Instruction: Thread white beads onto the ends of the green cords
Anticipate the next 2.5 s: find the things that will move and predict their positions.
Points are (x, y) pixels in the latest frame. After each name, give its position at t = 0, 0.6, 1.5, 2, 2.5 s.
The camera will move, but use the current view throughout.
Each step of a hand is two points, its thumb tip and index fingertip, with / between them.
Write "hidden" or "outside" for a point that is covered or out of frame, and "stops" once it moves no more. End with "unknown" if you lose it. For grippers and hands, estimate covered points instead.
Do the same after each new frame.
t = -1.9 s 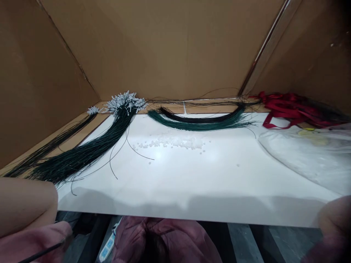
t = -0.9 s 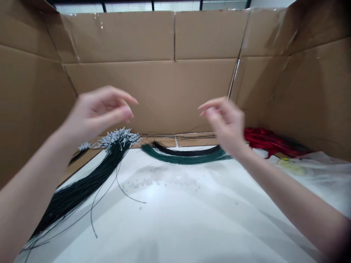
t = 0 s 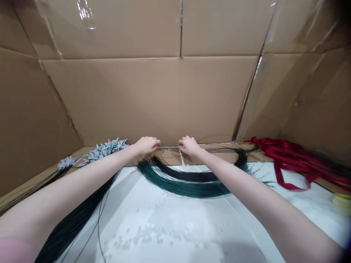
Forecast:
pair of thin dark cords: hidden hidden (185, 149) (172, 149) (183, 146)
left hand: (157, 147)/(158, 147) (162, 148)/(160, 146) (164, 153)/(164, 150) (165, 147)/(163, 149) (145, 140)/(142, 143)
right hand: (179, 148)/(179, 144) (170, 149)/(170, 146) (166, 154)/(170, 154) (171, 150)/(174, 150) (223, 141)/(223, 145)

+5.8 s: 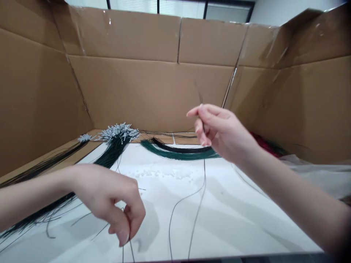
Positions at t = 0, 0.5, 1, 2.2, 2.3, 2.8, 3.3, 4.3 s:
pair of thin dark cords: (204, 186) (192, 182) (212, 176) (212, 177) (212, 177) (212, 177) (211, 176) (205, 177)
left hand: (128, 237)/(127, 253) (157, 195)/(156, 199) (171, 182)/(172, 182) (173, 185)/(168, 188) (172, 183)/(168, 187) (173, 183)/(170, 186) (170, 182)/(165, 187) (172, 188)/(167, 189)
right hand: (196, 106)/(189, 117) (182, 157)/(178, 165) (173, 192)/(171, 203) (174, 189)/(173, 199) (174, 190)/(172, 200) (174, 198)/(174, 203) (176, 197)/(176, 205) (173, 194)/(172, 204)

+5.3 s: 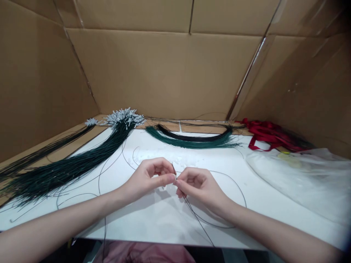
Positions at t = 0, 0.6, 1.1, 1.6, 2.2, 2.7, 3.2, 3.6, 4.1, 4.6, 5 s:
small white bead: hidden hidden hidden hidden hidden hidden hidden (160, 159) (169, 165) (169, 169) (169, 174)
left hand: (176, 177)/(171, 177) (175, 176)/(171, 178) (175, 174)/(172, 176) (176, 175)/(172, 178) (167, 162)/(167, 162) (166, 163)/(165, 162) (162, 163)/(159, 163) (161, 159)/(158, 161) (168, 165)/(169, 166) (169, 170)/(168, 166) (169, 175)/(169, 168)
right hand: (173, 185)/(179, 189) (175, 182)/(176, 187) (175, 178)/(177, 185) (173, 180)/(174, 187) (172, 183)/(174, 189) (173, 182)/(173, 186) (173, 182)/(173, 186) (174, 180)/(174, 184) (176, 176)/(176, 180) (174, 178)/(174, 183) (172, 180)/(174, 186)

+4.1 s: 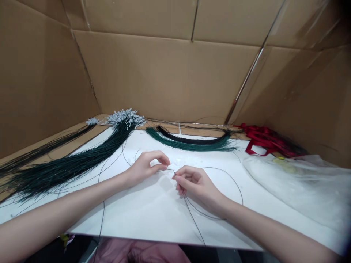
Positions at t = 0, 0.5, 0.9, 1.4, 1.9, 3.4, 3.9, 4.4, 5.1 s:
small white bead: (168, 167) (168, 170) (168, 175) (169, 178) stops
left hand: (167, 166)/(168, 167) (168, 171)/(168, 168) (168, 176)/(168, 169) (170, 179)/(169, 171) (170, 180)/(170, 173) (170, 181)/(169, 178) (170, 181)/(169, 179) (169, 181)/(170, 181) (170, 180)/(171, 177)
right hand: (175, 177)/(174, 181) (173, 179)/(173, 184) (171, 181)/(172, 187) (172, 184)/(173, 189) (172, 184)/(174, 189) (172, 184)/(174, 190) (172, 185)/(174, 191) stops

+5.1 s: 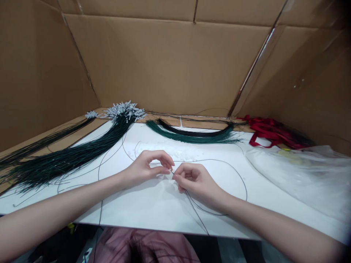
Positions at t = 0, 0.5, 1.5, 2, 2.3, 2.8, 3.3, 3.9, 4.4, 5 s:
right hand: (174, 178)/(176, 182) (175, 179)/(176, 182) (175, 180)/(176, 183) (176, 183)/(176, 183) stops

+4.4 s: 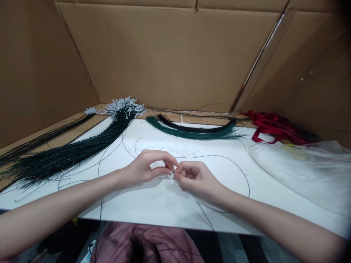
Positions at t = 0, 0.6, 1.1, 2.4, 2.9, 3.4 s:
right hand: (179, 182)/(177, 181) (177, 181)/(177, 182) (176, 180)/(177, 182) (175, 182)/(176, 183) (172, 174)/(179, 175) (173, 173)/(178, 172)

